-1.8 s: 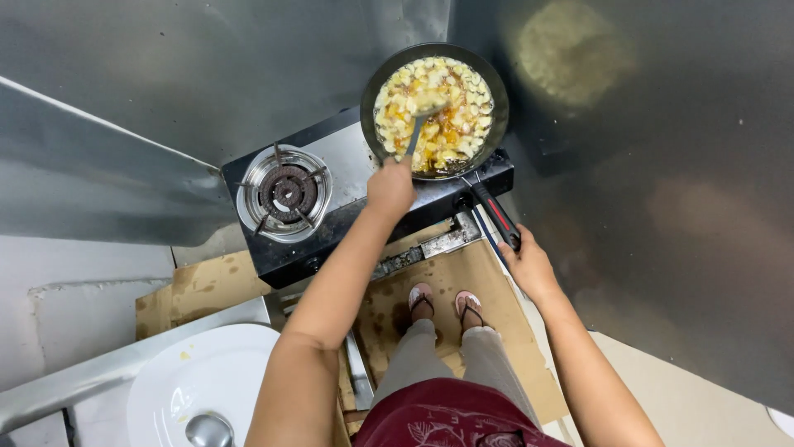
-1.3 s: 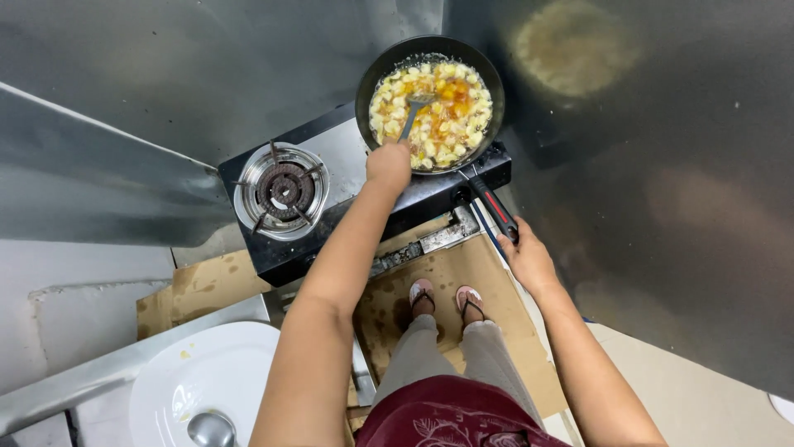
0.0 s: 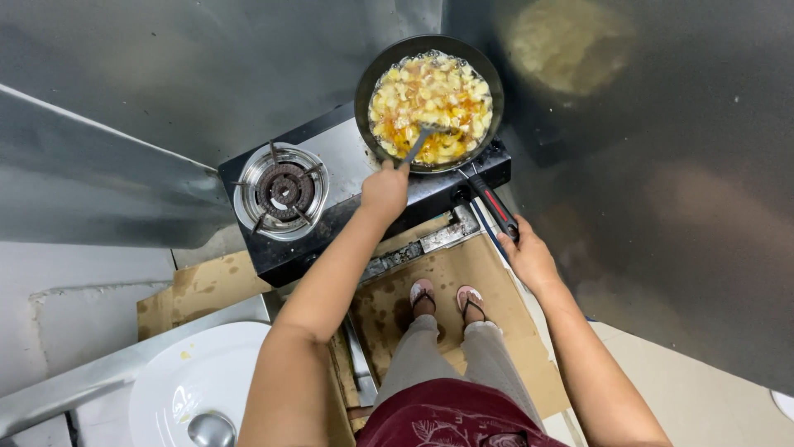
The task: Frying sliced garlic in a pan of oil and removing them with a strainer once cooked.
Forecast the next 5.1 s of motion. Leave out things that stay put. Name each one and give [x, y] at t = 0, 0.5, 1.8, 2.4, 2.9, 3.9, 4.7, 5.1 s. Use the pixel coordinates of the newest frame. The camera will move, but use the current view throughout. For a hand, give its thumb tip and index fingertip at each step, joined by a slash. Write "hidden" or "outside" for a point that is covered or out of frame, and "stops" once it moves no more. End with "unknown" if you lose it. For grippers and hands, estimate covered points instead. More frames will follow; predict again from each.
dark slotted spatula: [417, 147] [421, 144] [409, 158] [375, 153] [371, 155] [378, 162] [388, 166] [397, 173]
pale sliced garlic: [431, 108] [430, 115] [423, 107] [410, 103] [410, 103] [410, 103] [410, 103] [424, 108]
left hand: [398, 184]/[402, 172] [411, 172]/[410, 175] [394, 210]/[398, 186] [378, 213]/[375, 194] [374, 221]/[370, 202] [381, 226]/[377, 208] [384, 229]/[383, 209] [375, 212]/[384, 208]
right hand: [499, 234]/[514, 219] [500, 234]/[515, 219] [489, 228]/[484, 228] [459, 193]/[459, 194] [459, 190]/[460, 192] [460, 190]/[469, 192] [459, 193]/[465, 197] [509, 300]/[511, 297]

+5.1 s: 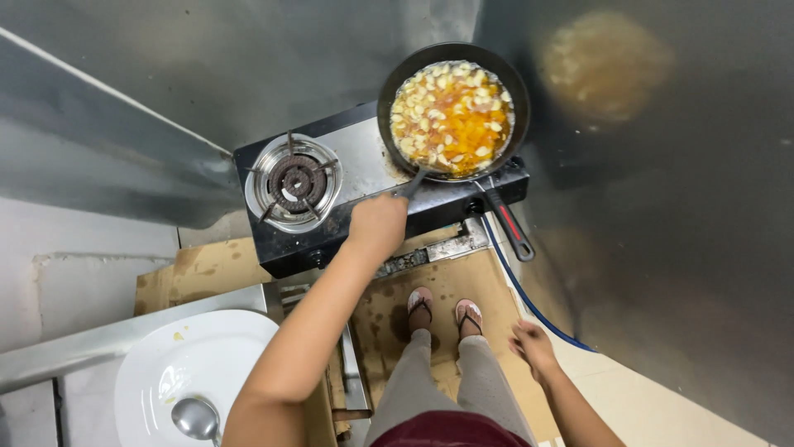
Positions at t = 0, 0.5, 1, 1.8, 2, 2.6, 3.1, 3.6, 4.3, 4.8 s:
dark slotted spatula: [416, 183] [435, 146] [437, 135] [408, 178] [410, 189] [428, 142] [435, 143] [445, 185] [419, 158] [411, 149]
left hand: [387, 220]/[397, 216] [410, 182]/[418, 172] [416, 169]/[426, 160] [374, 203]/[388, 197] [375, 214]/[384, 212] [402, 179]/[419, 160] [412, 177]/[422, 162] [423, 217]/[432, 199] [408, 208]/[405, 186] [410, 213]/[403, 190]
right hand: [514, 325]/[516, 322] [565, 406]/[562, 405] [574, 438]/[573, 431] [569, 417]/[564, 408] [579, 429]/[573, 411] [563, 423]/[562, 417] [565, 424]/[564, 416] [562, 411]/[561, 404] [559, 403]/[558, 397] [566, 397]/[565, 389]

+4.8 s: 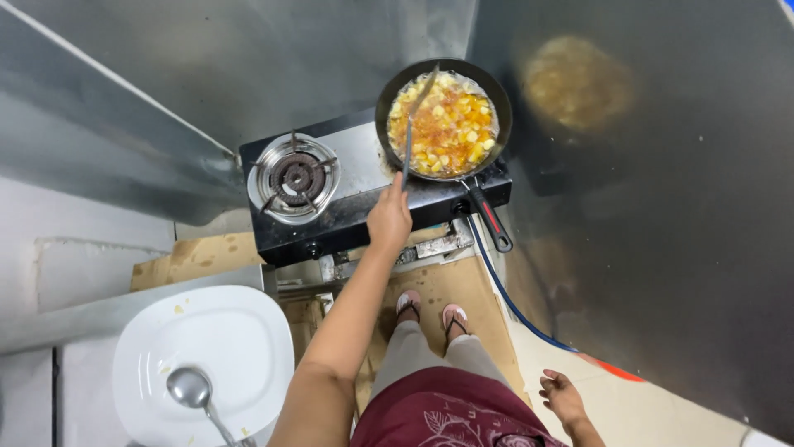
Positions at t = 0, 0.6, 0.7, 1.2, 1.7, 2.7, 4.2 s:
dark slotted spatula: [408, 134] [414, 155] [414, 164] [415, 168] [323, 249] [233, 407] [233, 407]
left hand: [405, 195]/[399, 174] [409, 206]/[406, 186] [411, 208]/[408, 189] [412, 217]/[411, 191] [346, 306]/[337, 292] outside outside
right hand: [543, 376]/[543, 371] [544, 355]/[544, 349] [544, 355]/[544, 348] [536, 346]/[535, 340] [513, 344]/[512, 336] [425, 356]/[429, 350] outside

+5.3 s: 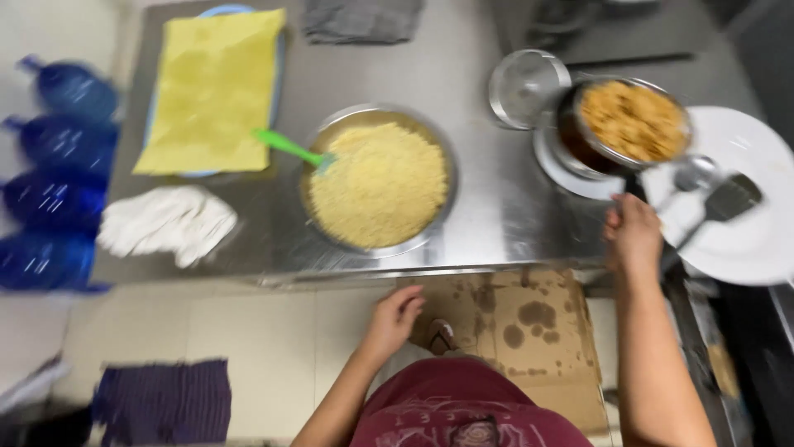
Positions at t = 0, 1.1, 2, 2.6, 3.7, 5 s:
mesh strainer with black handle: [633, 124] [153, 72] [181, 62] [184, 48] outside [584, 119]
golden fried garlic chips: [634, 120] [150, 70] [193, 76] [178, 86] [179, 78] [179, 78]
left hand: [418, 302]/[423, 288] [166, 142]/[176, 141] [167, 131]/[166, 117] [145, 94]/[155, 76] [98, 52]/[112, 44] [139, 149]/[138, 129]
right hand: [625, 196]/[611, 197] [225, 166]/[242, 145] [253, 153]/[250, 131] [255, 155]/[255, 134] [236, 157]/[247, 132] [531, 185]/[529, 186]

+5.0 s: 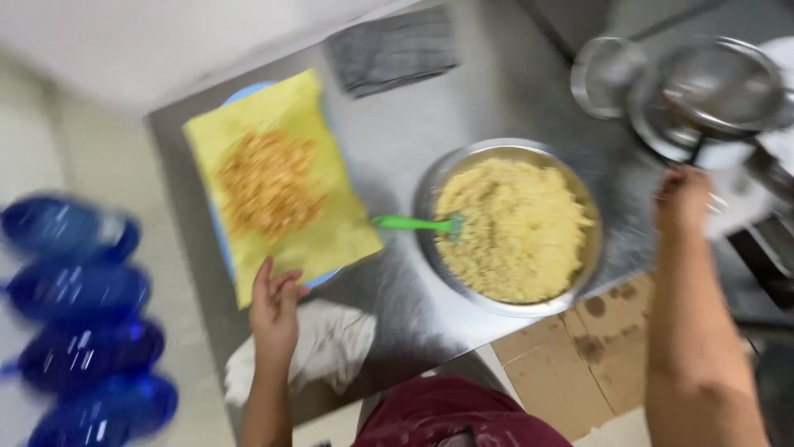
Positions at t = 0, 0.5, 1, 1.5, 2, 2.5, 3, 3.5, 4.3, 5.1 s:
metal serving spoon: hidden hidden hidden hidden hidden hidden outside outside [508, 128] [232, 198]
golden fried garlic chips: [269, 184] [269, 184] [261, 185] [262, 200] [268, 193] [272, 195] [272, 195] [272, 195] [272, 195] [266, 191]
left hand: [287, 284]/[269, 261] [256, 280]/[241, 275] [252, 279]/[243, 267] [246, 295]/[236, 281] [242, 283]/[231, 269] [233, 274]/[210, 254] [398, 244]/[402, 227] [491, 254]/[497, 238] [543, 207]/[540, 180] [232, 249]/[233, 220]
right hand: [682, 169]/[681, 171] [540, 204]/[543, 187] [366, 234]/[371, 213] [364, 258]/[370, 236] [359, 245]/[366, 223] [355, 281]/[367, 249] [726, 239]/[763, 228] [781, 172]/[792, 177] [540, 232]/[543, 217] [362, 249]/[367, 226]

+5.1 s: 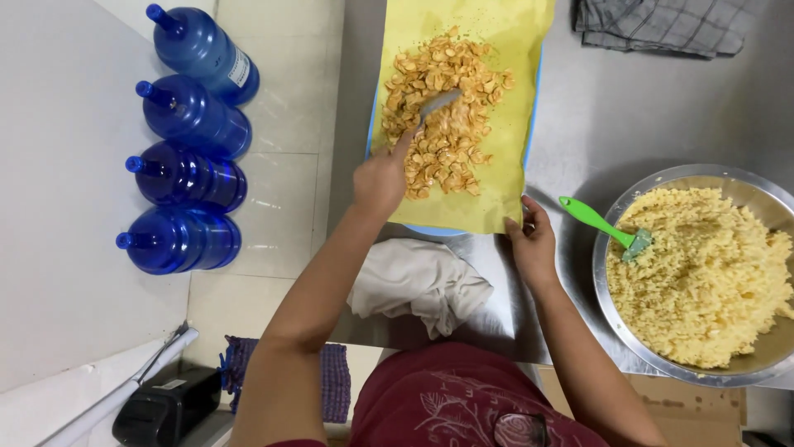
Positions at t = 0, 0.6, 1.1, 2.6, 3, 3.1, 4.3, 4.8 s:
metal serving spoon: [426, 112] [428, 138] [438, 145] [406, 131] [428, 64] [439, 85] [429, 126] [429, 109]
left hand: [392, 162]/[408, 132] [390, 198]/[407, 167] [400, 194]/[420, 167] [368, 172]/[389, 150] [397, 109]/[411, 83] [401, 124]/[419, 102] [390, 156]/[411, 137] [394, 163]/[410, 136]

